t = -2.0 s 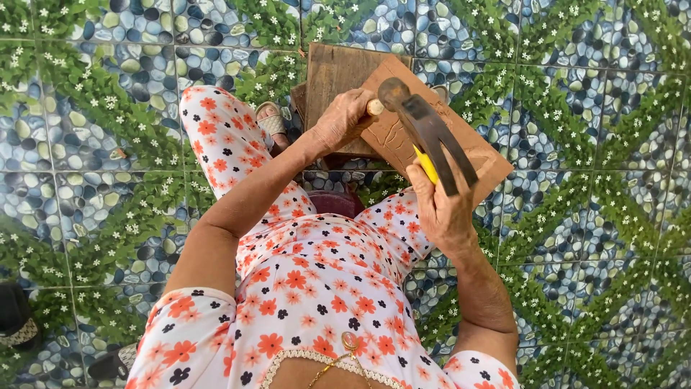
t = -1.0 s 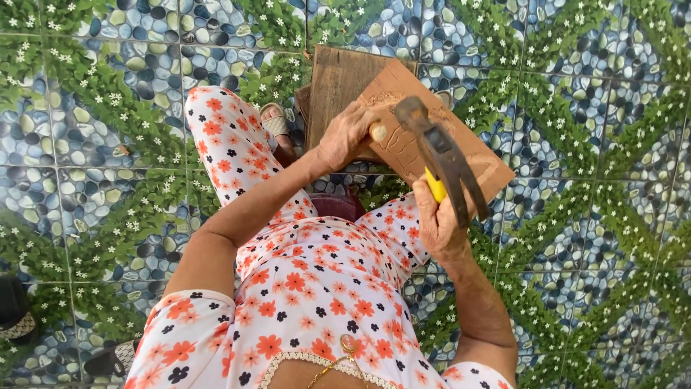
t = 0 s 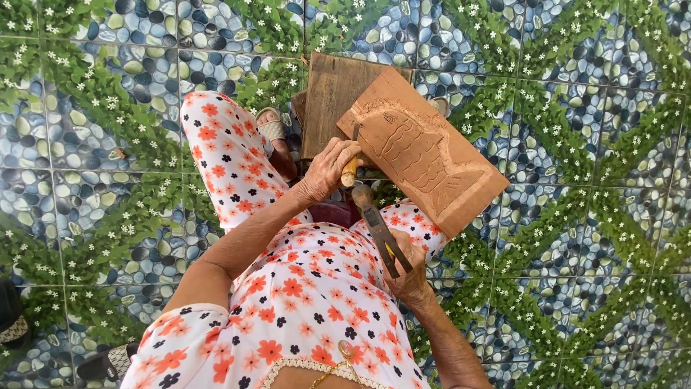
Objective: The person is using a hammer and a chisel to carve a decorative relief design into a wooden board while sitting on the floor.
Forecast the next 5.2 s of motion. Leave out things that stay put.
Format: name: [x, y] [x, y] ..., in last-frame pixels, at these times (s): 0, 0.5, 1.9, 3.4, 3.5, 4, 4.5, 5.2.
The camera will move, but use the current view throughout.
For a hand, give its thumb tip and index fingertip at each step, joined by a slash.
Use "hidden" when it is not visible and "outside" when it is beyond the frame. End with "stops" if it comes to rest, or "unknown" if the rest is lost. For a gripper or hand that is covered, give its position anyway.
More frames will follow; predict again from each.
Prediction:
claw hammer with yellow and black handle: [389, 244] [380, 237] [374, 219] [462, 192] [461, 192] [465, 191] [464, 191] [459, 195]
wooden-handled chisel: [351, 160] [353, 158] [354, 152] [302, 109] [302, 109] [305, 114] [341, 145] [343, 144]
left hand: [358, 166]/[362, 145] [363, 160]/[361, 149] [365, 149]/[363, 138] [295, 97]/[295, 103] [297, 98]/[296, 102] [296, 102]/[301, 110] [351, 145]/[351, 136] [352, 144]/[353, 134]
right hand: [385, 247]/[386, 238] [369, 244]/[380, 232] [367, 228]/[375, 216] [449, 191]/[449, 200] [449, 192]/[448, 201] [452, 192]/[450, 199] [451, 192]/[450, 199] [445, 198]/[448, 199]

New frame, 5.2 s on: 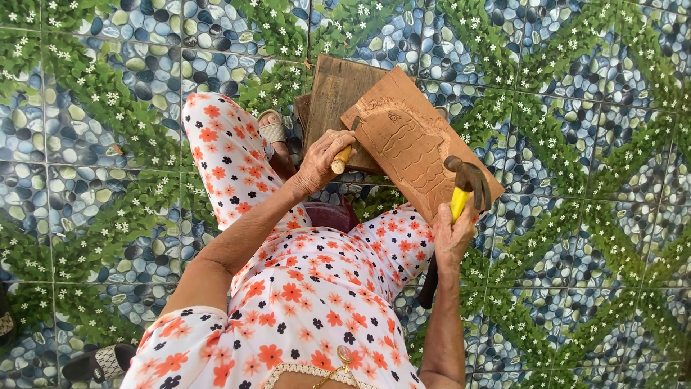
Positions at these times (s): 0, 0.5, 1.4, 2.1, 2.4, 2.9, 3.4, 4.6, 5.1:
claw hammer with yellow and black handle: [459, 202] [375, 217] [365, 220] [374, 205] [422, 187] [430, 178] [404, 160] [385, 184] [372, 205]
wooden-handled chisel: [347, 148] [355, 147] [356, 149] [361, 142] [366, 126] [361, 93] [367, 105] [361, 127] [360, 137]
left hand: [356, 149]/[356, 138] [365, 149]/[364, 139] [367, 147]/[365, 139] [368, 144]/[368, 135] [364, 129]/[368, 117] [370, 99]/[360, 93] [372, 110]/[369, 103] [371, 133]/[370, 124] [369, 135]/[368, 127]
right hand: [445, 205]/[448, 206] [372, 223]/[377, 214] [366, 226]/[369, 215] [378, 212]/[382, 201] [412, 194]/[415, 191] [412, 183]/[420, 175] [393, 169]/[404, 165] [385, 192]/[393, 182] [382, 205]/[382, 195]

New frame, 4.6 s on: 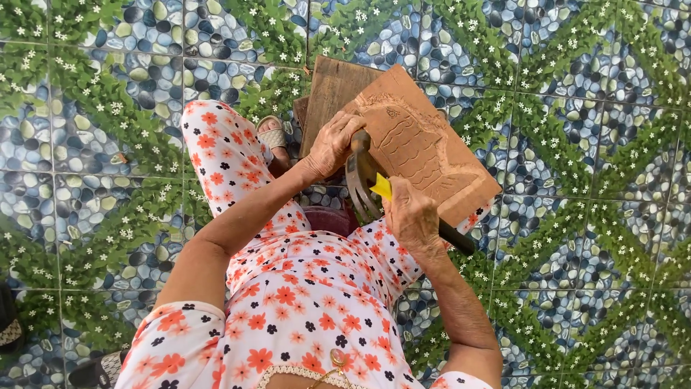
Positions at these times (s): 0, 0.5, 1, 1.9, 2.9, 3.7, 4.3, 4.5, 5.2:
claw hammer with yellow and black handle: [382, 187] [370, 208] [382, 195] [479, 140] [472, 147] [473, 146] [474, 147] [483, 149] [516, 175]
wooden-handled chisel: [356, 131] [356, 141] [356, 142] [373, 54] [364, 105] [372, 60] [340, 86] [311, 104] [371, 146]
wooden board with fish carving: [419, 150] [419, 150] [419, 150] [415, 146] [416, 147] [416, 148] [416, 149] [416, 149] [432, 139]
left hand: [367, 136]/[366, 128] [365, 138]/[364, 131] [362, 157]/[365, 134] [375, 59]/[374, 62] [362, 107]/[358, 107] [378, 74]/[374, 66] [351, 82]/[345, 75] [324, 93]/[323, 93] [394, 149]/[387, 154]
right hand: [382, 195]/[390, 185] [380, 208]/[380, 198] [388, 200]/[391, 190] [469, 146]/[483, 150] [463, 155]/[476, 156] [463, 155]/[479, 155] [465, 156]/[479, 158] [474, 156]/[485, 160] [497, 178]/[502, 179]

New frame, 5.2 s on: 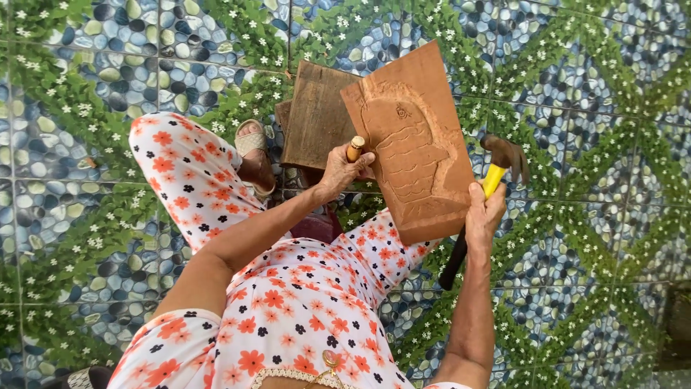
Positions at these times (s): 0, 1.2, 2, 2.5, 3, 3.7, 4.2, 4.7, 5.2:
claw hammer with yellow and black handle: [491, 182] [463, 270] [451, 280] [439, 284] [440, 283] [464, 280] [467, 279] [386, 314] [385, 313]
wooden-handled chisel: [354, 152] [364, 187] [363, 189] [360, 182] [363, 181] [366, 183] [368, 190] [371, 197] [371, 204]
wooden board with fish carving: [412, 146] [442, 195] [443, 206] [433, 206] [431, 209] [431, 215] [431, 219] [428, 224] [428, 228]
left hand: [377, 155]/[369, 160] [396, 196]/[396, 187] [396, 200]/[398, 192] [389, 194]/[395, 186] [390, 193]/[396, 187] [390, 193]/[391, 185] [392, 199]/[396, 189] [396, 205]/[396, 199] [399, 212]/[393, 207]
right hand: [474, 184]/[478, 185] [447, 267]/[462, 263] [433, 274]/[455, 266] [426, 284]/[436, 270] [428, 284]/[439, 267] [409, 283]/[435, 263] [398, 285]/[430, 259] [397, 280]/[422, 254] [395, 281]/[420, 251]

